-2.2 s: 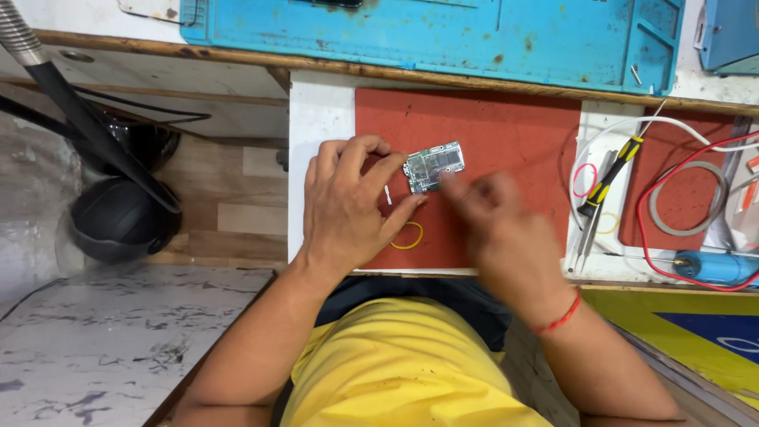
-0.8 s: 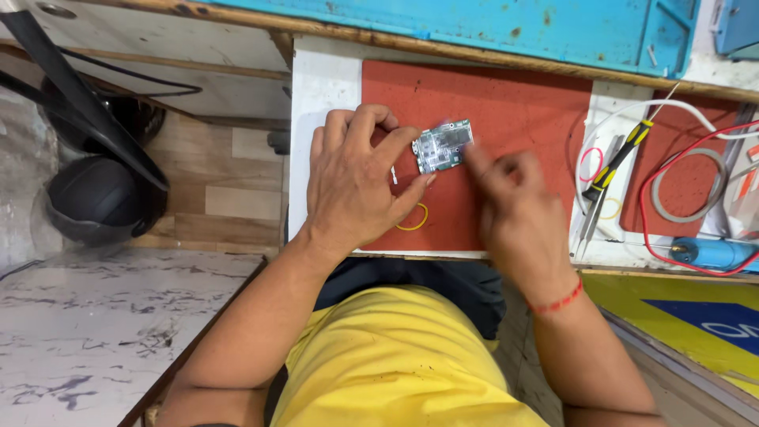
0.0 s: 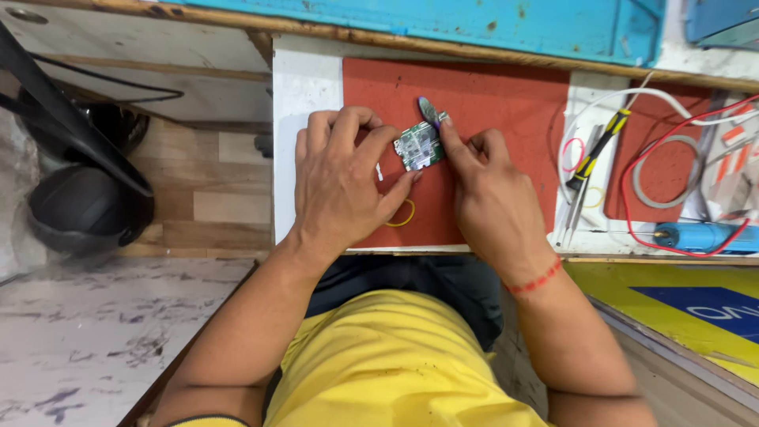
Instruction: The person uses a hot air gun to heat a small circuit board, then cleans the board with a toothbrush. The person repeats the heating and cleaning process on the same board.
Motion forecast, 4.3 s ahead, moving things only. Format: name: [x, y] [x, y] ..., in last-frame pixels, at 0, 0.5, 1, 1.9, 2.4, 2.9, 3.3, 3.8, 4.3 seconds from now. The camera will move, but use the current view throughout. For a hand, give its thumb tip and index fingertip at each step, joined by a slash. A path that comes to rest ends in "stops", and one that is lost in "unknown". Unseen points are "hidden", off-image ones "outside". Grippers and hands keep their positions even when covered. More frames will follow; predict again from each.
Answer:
small green circuit board: [421, 145] [423, 137] [427, 139] [427, 137] [429, 131] [432, 132] [429, 137] [431, 139] [430, 133]
purple toothbrush: [436, 120] [439, 137] [422, 165] [445, 134] [427, 161] [434, 154] [445, 133] [435, 156] [419, 163]
right hand: [476, 184]/[450, 133] [472, 199]/[438, 152] [476, 200]/[440, 152] [479, 197]/[444, 148] [478, 195]/[447, 148] [487, 190]/[454, 140] [473, 204]/[438, 152] stops

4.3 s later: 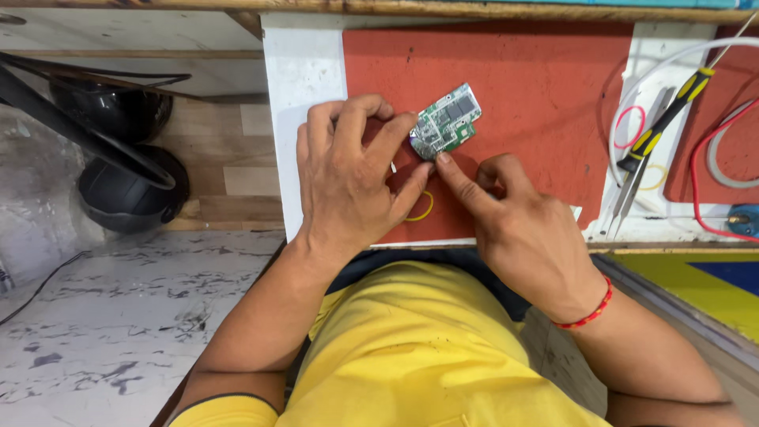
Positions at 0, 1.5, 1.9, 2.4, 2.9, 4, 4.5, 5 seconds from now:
small green circuit board: [445, 122] [439, 130] [439, 123] [430, 124] [430, 126] [433, 147] [417, 150] [417, 142]
purple toothbrush: [433, 155] [478, 103] [427, 153] [432, 146] [446, 153] [432, 166] [462, 149] [423, 160]
left hand: [424, 173]/[408, 126] [426, 174]/[403, 130] [421, 171]/[400, 125] [413, 180]/[393, 132] [425, 182]/[398, 125] [419, 192]/[402, 138] [404, 183]/[387, 136] [403, 183]/[390, 128]
right hand: [498, 199]/[455, 147] [503, 168]/[470, 115] [483, 194]/[443, 144] [480, 198]/[447, 142] [480, 210]/[455, 154] [495, 201]/[450, 162] [507, 197]/[476, 142] [473, 205]/[439, 147]

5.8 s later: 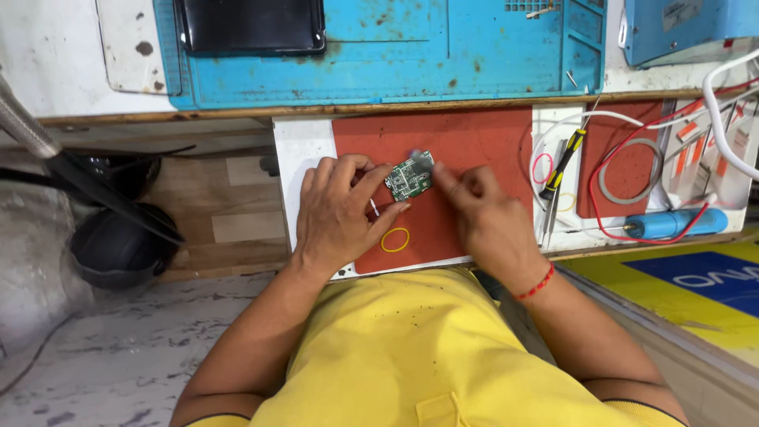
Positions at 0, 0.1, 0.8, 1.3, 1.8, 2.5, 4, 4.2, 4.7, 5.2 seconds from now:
small green circuit board: [410, 177] [414, 178] [428, 149] [491, 20] [498, 21] [493, 17] [498, 15] stops
purple toothbrush: [428, 165] [407, 199] [502, 135] [525, 56] [488, 52] [493, 44] [533, 19] [531, 5] [534, 14] [490, 49]
left hand: [404, 210]/[389, 169] [401, 213]/[390, 169] [415, 171]/[400, 138] [457, 64]/[445, 28] [484, 65]/outside [476, 64]/[470, 6] [476, 60]/[471, 11] [476, 60]/[472, 12] [481, 59]/[471, 10] [478, 58]/[474, 5]
right hand: [462, 221]/[427, 181] [463, 222]/[425, 186] [508, 169]/[507, 125] [538, 109]/[535, 65] [520, 95]/[511, 37] [517, 86]/[511, 34] [541, 105]/[531, 39] [538, 81]/[531, 21] [539, 94]/[526, 31] [528, 94]/[510, 37]

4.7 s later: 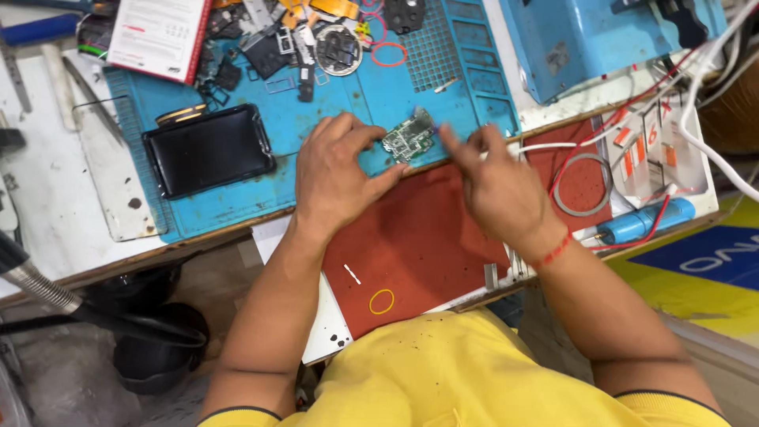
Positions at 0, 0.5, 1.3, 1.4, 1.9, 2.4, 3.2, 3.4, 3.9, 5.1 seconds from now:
purple toothbrush: [435, 128] [409, 161] [416, 145] [428, 126] [417, 146] [408, 156] [377, 202] [258, 392] outside [432, 119]
left hand: [404, 172]/[384, 140] [402, 171]/[384, 136] [397, 171]/[378, 141] [397, 174]/[377, 144] [389, 180]/[374, 147] [389, 175]/[376, 144] [397, 174]/[379, 142] [396, 170]/[370, 145] [399, 162]/[375, 137] [400, 160]/[379, 133]
right hand: [462, 184]/[432, 144] [453, 186]/[422, 151] [460, 172]/[428, 138] [458, 184]/[429, 142] [457, 186]/[425, 138] [455, 188]/[421, 140] [386, 232]/[383, 201] [286, 400]/[293, 385] outside/[228, 416] [464, 171]/[436, 134]

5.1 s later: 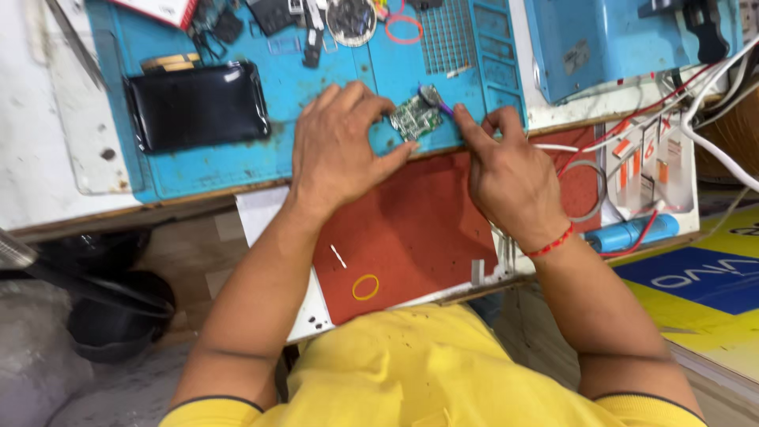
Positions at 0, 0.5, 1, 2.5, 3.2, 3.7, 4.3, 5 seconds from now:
small green circuit board: [416, 115] [419, 113] [417, 111] [422, 134] stops
purple toothbrush: [446, 109] [429, 127] [434, 145] [431, 157] [438, 159] [448, 133] [422, 161] [449, 132]
left hand: [408, 149]/[389, 116] [411, 151]/[390, 115] [408, 141]/[388, 106] [411, 159]/[395, 120] [409, 162]/[396, 127] [407, 160]/[389, 126] [414, 169]/[392, 127] [409, 173]/[389, 134]
right hand: [471, 166]/[449, 126] [466, 158]/[444, 119] [471, 179]/[444, 138] [470, 181]/[445, 145] [482, 181]/[452, 154] [475, 179]/[451, 149] [463, 181]/[440, 147] [468, 180]/[449, 144]

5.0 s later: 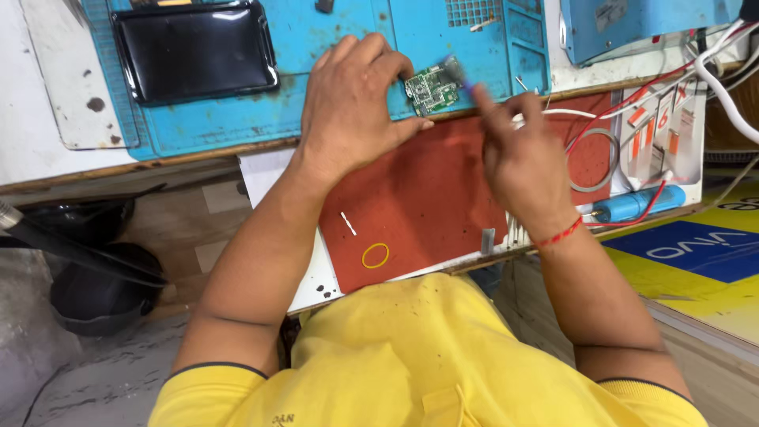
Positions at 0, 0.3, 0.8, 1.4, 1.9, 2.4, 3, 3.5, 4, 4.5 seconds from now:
small green circuit board: [434, 87] [431, 81] [433, 69] [435, 66] [434, 75] [436, 68] [430, 77] [435, 70] [431, 69] [437, 65]
purple toothbrush: [467, 87] [454, 100] [447, 88] [438, 93] [451, 85] [460, 74] [443, 63] [477, 57] [461, 68] [453, 75]
left hand: [422, 131]/[403, 85] [423, 127]/[404, 75] [421, 111]/[404, 69] [426, 107]/[405, 62] [421, 112]/[401, 68] [424, 112]/[401, 68] [423, 115]/[402, 68] [423, 114]/[401, 65] [423, 110]/[403, 65] [423, 109]/[406, 62]
right hand: [484, 141]/[468, 100] [486, 131]/[469, 87] [483, 129]/[458, 78] [476, 139]/[453, 88] [468, 143]/[451, 96] [476, 137]/[459, 90] [477, 124]/[461, 72] [491, 119]/[474, 69] [484, 118]/[467, 67] [477, 114]/[461, 69]

